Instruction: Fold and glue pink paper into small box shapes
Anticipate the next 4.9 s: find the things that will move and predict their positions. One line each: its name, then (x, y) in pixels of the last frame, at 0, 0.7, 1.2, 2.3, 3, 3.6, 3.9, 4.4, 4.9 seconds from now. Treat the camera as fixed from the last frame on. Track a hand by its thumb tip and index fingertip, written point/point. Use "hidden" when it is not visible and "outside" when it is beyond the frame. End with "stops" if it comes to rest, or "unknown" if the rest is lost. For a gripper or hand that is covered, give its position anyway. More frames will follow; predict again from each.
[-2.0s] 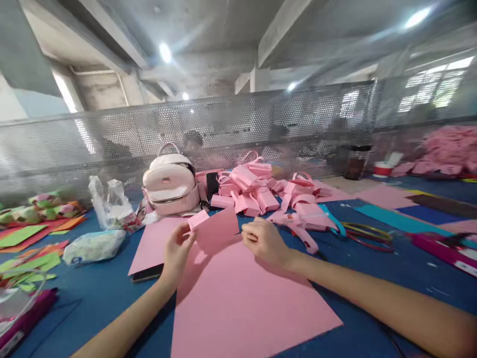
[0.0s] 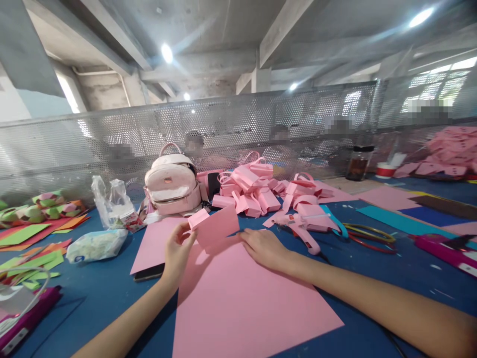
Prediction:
folded pink paper box piece: (215, 226) (223, 226) (220, 224) (218, 228) (219, 228) (219, 227) (215, 232) (215, 234) (214, 237)
left hand: (198, 228)/(196, 226) (219, 248)/(209, 217) (217, 245)/(212, 228) (208, 235)/(211, 233) (211, 237)/(214, 233) (208, 232)/(210, 227) (207, 232)/(202, 237) (212, 239)/(214, 244) (211, 238)/(218, 241)
right hand: (246, 242)/(239, 239) (239, 229)/(237, 227) (242, 224)/(238, 225) (233, 239)/(232, 225) (233, 240)/(232, 225) (236, 233)/(232, 224) (236, 234)/(231, 223) (235, 236)/(229, 225) (233, 243)/(225, 229)

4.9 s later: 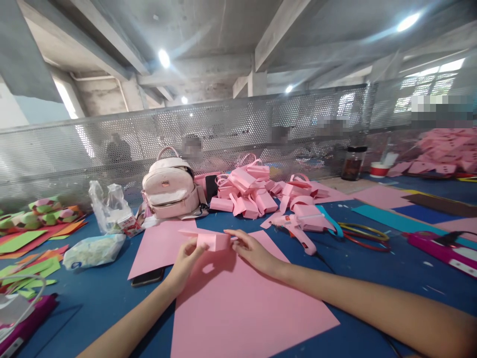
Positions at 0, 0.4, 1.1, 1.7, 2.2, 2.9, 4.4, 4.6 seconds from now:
folded pink paper box piece: (211, 240) (211, 239) (210, 241) (211, 241) (212, 241) (212, 240) (210, 221) (209, 219)
left hand: (208, 241)/(215, 243) (211, 243)/(214, 247) (214, 248)/(217, 254) (218, 253)/(216, 255) (219, 254)/(219, 241) (210, 242)/(216, 244) (212, 242)/(208, 234) (211, 240)/(209, 230)
right hand: (230, 245)/(223, 231) (231, 245)/(222, 232) (230, 246)/(222, 234) (230, 245)/(224, 230) (229, 244)/(224, 231) (229, 244)/(225, 230) (236, 241)/(234, 215) (236, 243)/(234, 214)

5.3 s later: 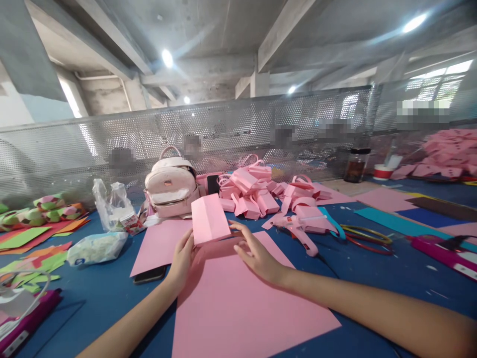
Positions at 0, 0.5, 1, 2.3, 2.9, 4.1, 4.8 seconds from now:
folded pink paper box piece: (210, 220) (215, 225) (218, 229) (208, 231) (209, 230) (209, 230) (217, 233)
right hand: (235, 245)/(230, 226) (231, 247)/(230, 226) (231, 252)/(229, 233) (232, 263)/(219, 244) (235, 263)/(216, 250) (240, 258)/(220, 249) (236, 238)/(227, 231)

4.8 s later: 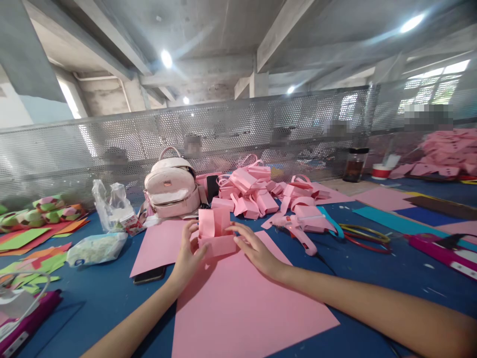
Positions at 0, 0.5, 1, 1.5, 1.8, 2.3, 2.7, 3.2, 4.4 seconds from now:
folded pink paper box piece: (217, 233) (217, 237) (221, 244) (222, 238) (224, 234) (225, 232) (227, 231) (225, 229) (218, 224)
left hand: (209, 240)/(199, 223) (212, 240)/(212, 233) (212, 241)/(216, 235) (212, 240)/(208, 223) (210, 239)/(213, 230) (209, 238)/(210, 223) (207, 236)/(211, 227) (213, 240)/(211, 224) (207, 235)/(205, 236)
right hand: (235, 237)/(226, 231) (234, 237)/(225, 237) (231, 245)/(218, 243) (232, 249)/(220, 235) (233, 247)/(222, 229) (234, 243)/(224, 227) (234, 242)/(224, 227) (234, 247)/(226, 225) (232, 245)/(228, 222)

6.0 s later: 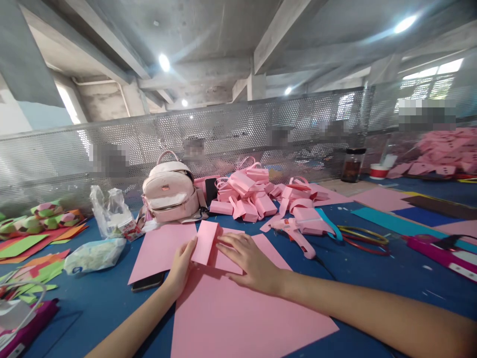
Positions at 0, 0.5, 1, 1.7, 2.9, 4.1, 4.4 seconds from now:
folded pink paper box piece: (214, 248) (216, 247) (216, 245) (216, 249) (217, 258) (216, 254) (216, 254)
right hand: (225, 275)/(214, 248) (224, 272)/(215, 254) (232, 259)/(219, 254) (230, 267)/(215, 263) (230, 281)/(211, 272) (237, 270)/(226, 263) (237, 267)/(228, 265)

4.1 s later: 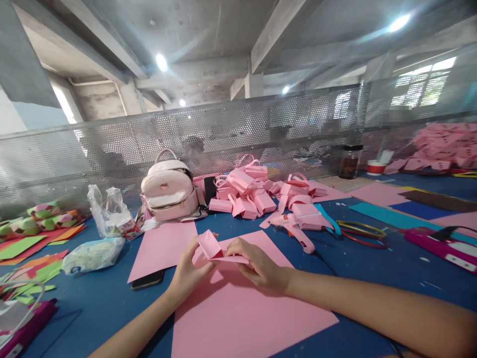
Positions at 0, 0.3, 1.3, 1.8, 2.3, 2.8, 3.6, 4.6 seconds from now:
left hand: (218, 256)/(215, 235) (219, 259)/(216, 237) (224, 268)/(222, 243) (220, 266)/(220, 244) (217, 263)/(219, 242) (215, 262)/(213, 238) (216, 261)/(213, 239) (214, 267)/(215, 244)
right hand: (237, 265)/(226, 258) (237, 262)/(228, 260) (238, 267)/(227, 263) (238, 267)/(227, 264) (237, 266)/(227, 263) (235, 262)/(227, 261) (235, 261)/(227, 262) (230, 277)/(220, 240)

